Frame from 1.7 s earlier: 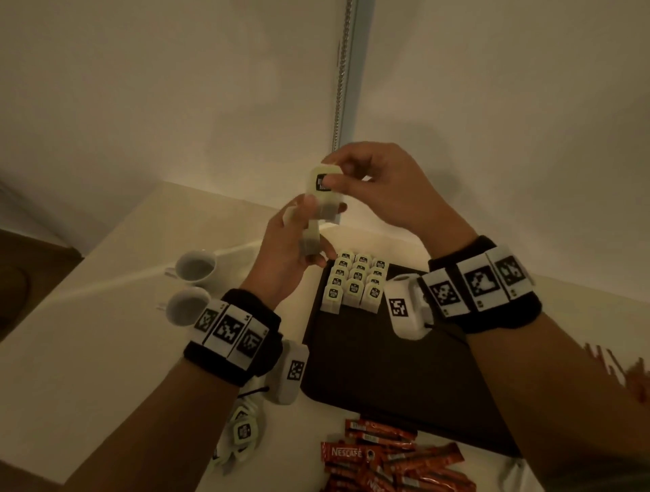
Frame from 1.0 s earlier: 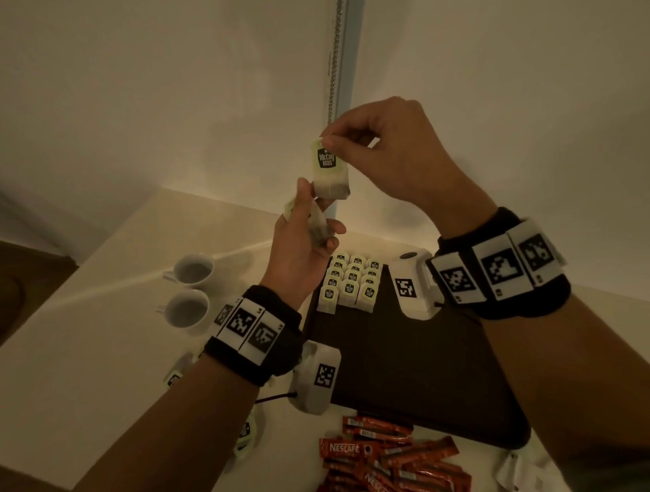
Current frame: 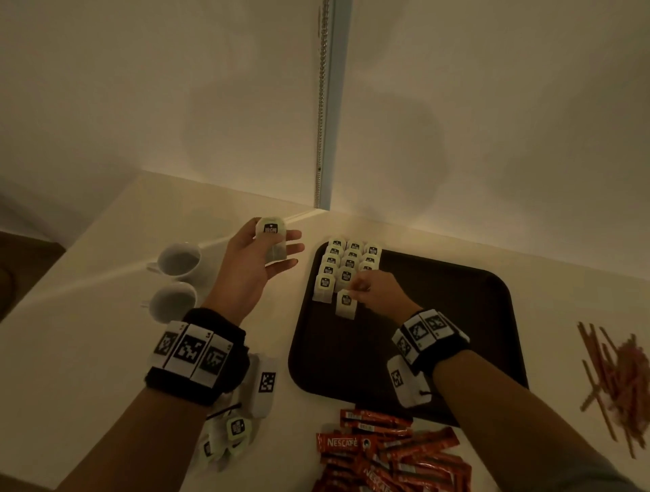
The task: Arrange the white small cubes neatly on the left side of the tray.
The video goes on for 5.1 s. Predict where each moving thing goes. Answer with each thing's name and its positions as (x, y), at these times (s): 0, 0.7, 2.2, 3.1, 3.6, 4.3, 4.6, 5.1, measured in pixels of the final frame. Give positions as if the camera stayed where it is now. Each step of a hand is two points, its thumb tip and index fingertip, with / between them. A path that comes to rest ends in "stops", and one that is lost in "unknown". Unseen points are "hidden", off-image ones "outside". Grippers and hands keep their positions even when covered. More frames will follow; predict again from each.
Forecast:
white tea bag with dark label: (346, 303) (342, 290) stops
white tea bag with dark label: (271, 237) (287, 237) (368, 309) (363, 302) stops
white tea bag with dark label: hidden hidden hidden hidden hidden (237, 328) (254, 311) (307, 279)
white tea bag with dark label: hidden hidden hidden hidden hidden (223, 353) (226, 338) (273, 316)
left hand: (279, 231)/(283, 226) (257, 204)/(291, 215) (246, 383)/(251, 375) (181, 471)/(192, 465) outside outside (193, 386)/(201, 369) (287, 302)/(304, 291)
right hand: (350, 292)/(350, 289) (339, 238)/(337, 244) (375, 297)/(371, 292) (307, 299)/(308, 291) (209, 391)/(172, 351) (226, 345)/(224, 332) (235, 327)/(232, 309) (292, 290)/(294, 261)

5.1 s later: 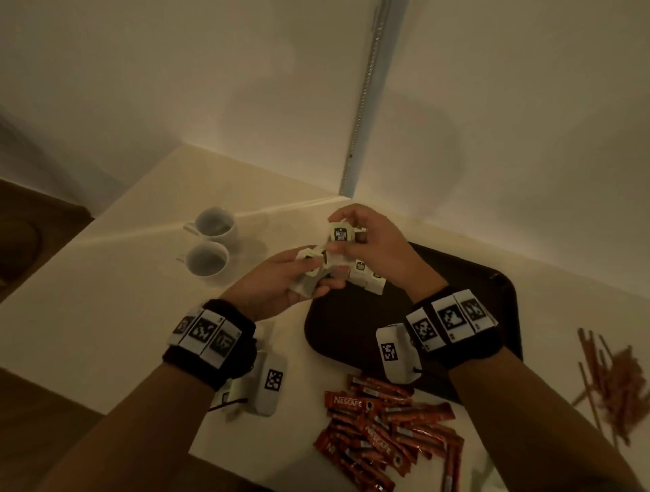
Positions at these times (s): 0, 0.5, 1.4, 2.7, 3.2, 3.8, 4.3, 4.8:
white tea bag with dark label: (340, 241) (412, 149) (441, 86) (349, 279) (342, 272) stops
white tea bag with dark label: (308, 269) (359, 201) (395, 160) (299, 205) (295, 211) (327, 191) (381, 141) (392, 144)
white tea bag with dark label: hidden hidden (410, 165) (316, 194) (311, 201) (343, 175) (366, 187) (398, 186)
left hand: (322, 257)/(338, 251) (384, 192)/(381, 179) (416, 135)/(422, 133) (284, 176)/(308, 183) (271, 181)/(302, 188) (307, 160)/(342, 161) (365, 168)/(368, 168) (399, 173)/(404, 166)
right hand: (327, 248)/(331, 223) (409, 125)/(390, 136) (416, 63)/(434, 66) (354, 272)/(354, 269) (349, 263)/(351, 261) (318, 184)/(320, 168) (364, 112)/(361, 115) (364, 112)/(369, 110)

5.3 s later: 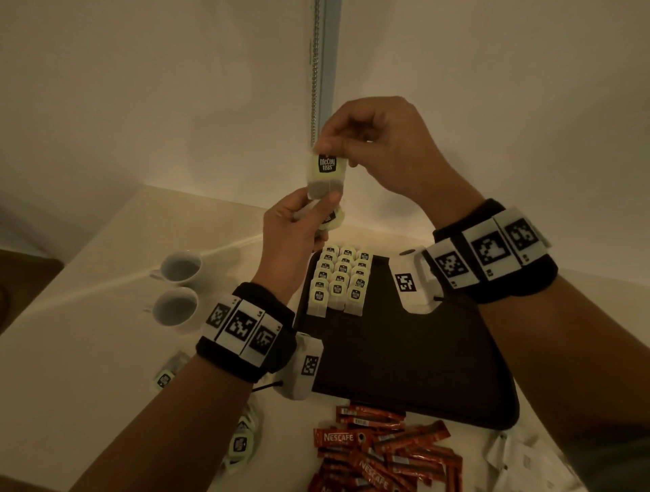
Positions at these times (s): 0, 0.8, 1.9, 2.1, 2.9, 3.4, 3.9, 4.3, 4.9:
white tea bag with dark label: (326, 172) (340, 263) (336, 305) stops
white tea bag with dark label: (330, 218) (275, 234) (265, 237) (265, 237) (308, 192) (322, 182) (326, 172) (324, 191) (340, 195)
left hand: (332, 194)/(335, 187) (276, 225)/(276, 219) (259, 226)/(258, 223) (258, 226)/(258, 224) (326, 210)/(330, 198) (344, 189)/(343, 175) (358, 195)/(338, 164) (327, 190)/(329, 185) (331, 221)/(326, 203)
right hand: (313, 142)/(319, 140) (344, 248)/(339, 245) (341, 291)/(340, 289) (341, 289)/(339, 288) (291, 164)/(295, 162) (301, 143)/(303, 144) (314, 129)/(315, 135) (323, 162)/(324, 167) (340, 170)/(339, 172)

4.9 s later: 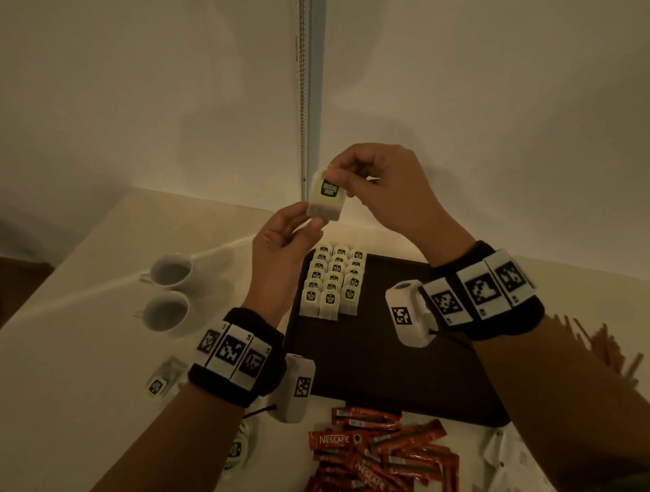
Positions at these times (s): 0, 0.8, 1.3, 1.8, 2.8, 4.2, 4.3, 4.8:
white tea bag with dark label: (327, 196) (348, 309) (347, 307) stops
white tea bag with dark label: hidden hidden hidden hidden (203, 383) (200, 323) (197, 323) (212, 322)
left hand: (321, 221)/(315, 204) (197, 405)/(208, 396) (190, 419)/(203, 412) (166, 472)/(179, 463) (137, 482)/(155, 467) (197, 307)/(206, 304) (201, 308)/(210, 300) (214, 318)/(223, 306)
right hand: (328, 170)/(326, 171) (355, 299)/(354, 294) (343, 293)/(347, 285) (217, 406)/(212, 359) (195, 404)/(207, 374) (245, 315)/(233, 308) (247, 310)/(234, 309) (239, 310)/(228, 301)

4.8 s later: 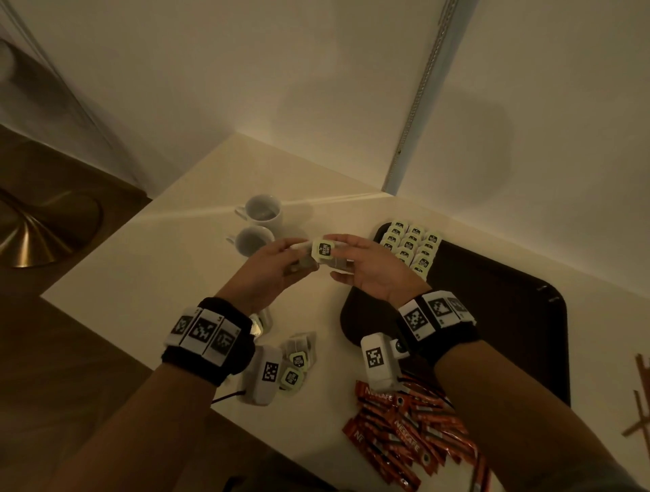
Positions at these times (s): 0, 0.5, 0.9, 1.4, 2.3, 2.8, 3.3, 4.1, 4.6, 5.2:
white tea bag with dark label: hidden hidden (300, 344) (299, 327) (422, 180) (456, 128) (451, 142) (448, 149) (381, 288) (373, 278)
white tea bag with dark label: (328, 253) (313, 243) (270, 228) (256, 248) (395, 158) (401, 152) (405, 132) (397, 169) (342, 220) (345, 214)
white tea bag with dark label: (303, 256) (307, 256) hidden hidden hidden (380, 152) (383, 136) (379, 168) (354, 193) (332, 216)
left hand: (307, 252)/(313, 245) (295, 230)/(312, 243) (275, 224)/(277, 223) (257, 230)/(262, 215) (422, 158)/(422, 162) (434, 159)/(434, 145) (435, 129)/(434, 141) (428, 170)/(427, 166) (332, 180)/(360, 211) (314, 176)/(367, 207)
right hand: (329, 251)/(322, 240) (321, 245)/(328, 238) (294, 305)/(297, 289) (296, 332)/(303, 323) (426, 160)/(425, 158) (465, 105)/(471, 108) (440, 106)/(448, 107) (452, 126)/(451, 123) (389, 278)/(385, 273) (384, 267)/(383, 266)

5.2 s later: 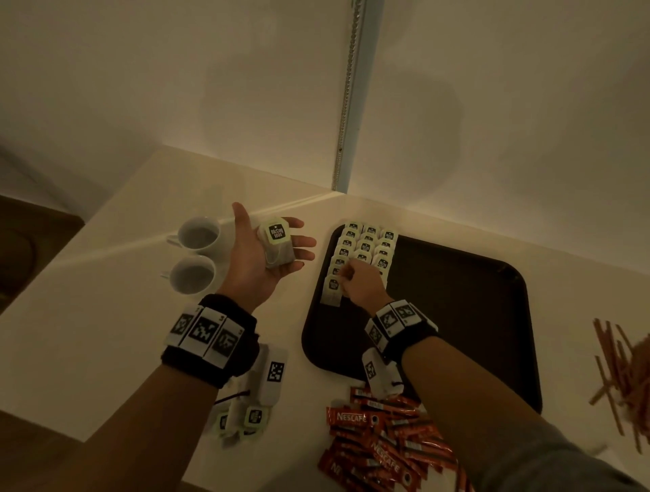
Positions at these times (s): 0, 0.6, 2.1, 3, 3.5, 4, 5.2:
white tea bag with dark label: (278, 240) (314, 198) (362, 204) (352, 295) (356, 302) stops
white tea bag with dark label: (266, 243) (296, 225) (273, 226) (264, 235) (311, 223) (332, 160) (377, 310)
left hand: (237, 202)/(304, 227) (265, 167)/(339, 195) (239, 180)/(302, 196) (227, 197)/(291, 210) (281, 165)/(336, 176) (330, 181)/(327, 152) (225, 362)/(233, 361)
right hand: (341, 277)/(341, 275) (314, 189)/(308, 178) (361, 180)/(354, 168) (359, 283)/(361, 281) (309, 191)/(306, 186) (358, 138)/(355, 125) (383, 296)/(381, 292)

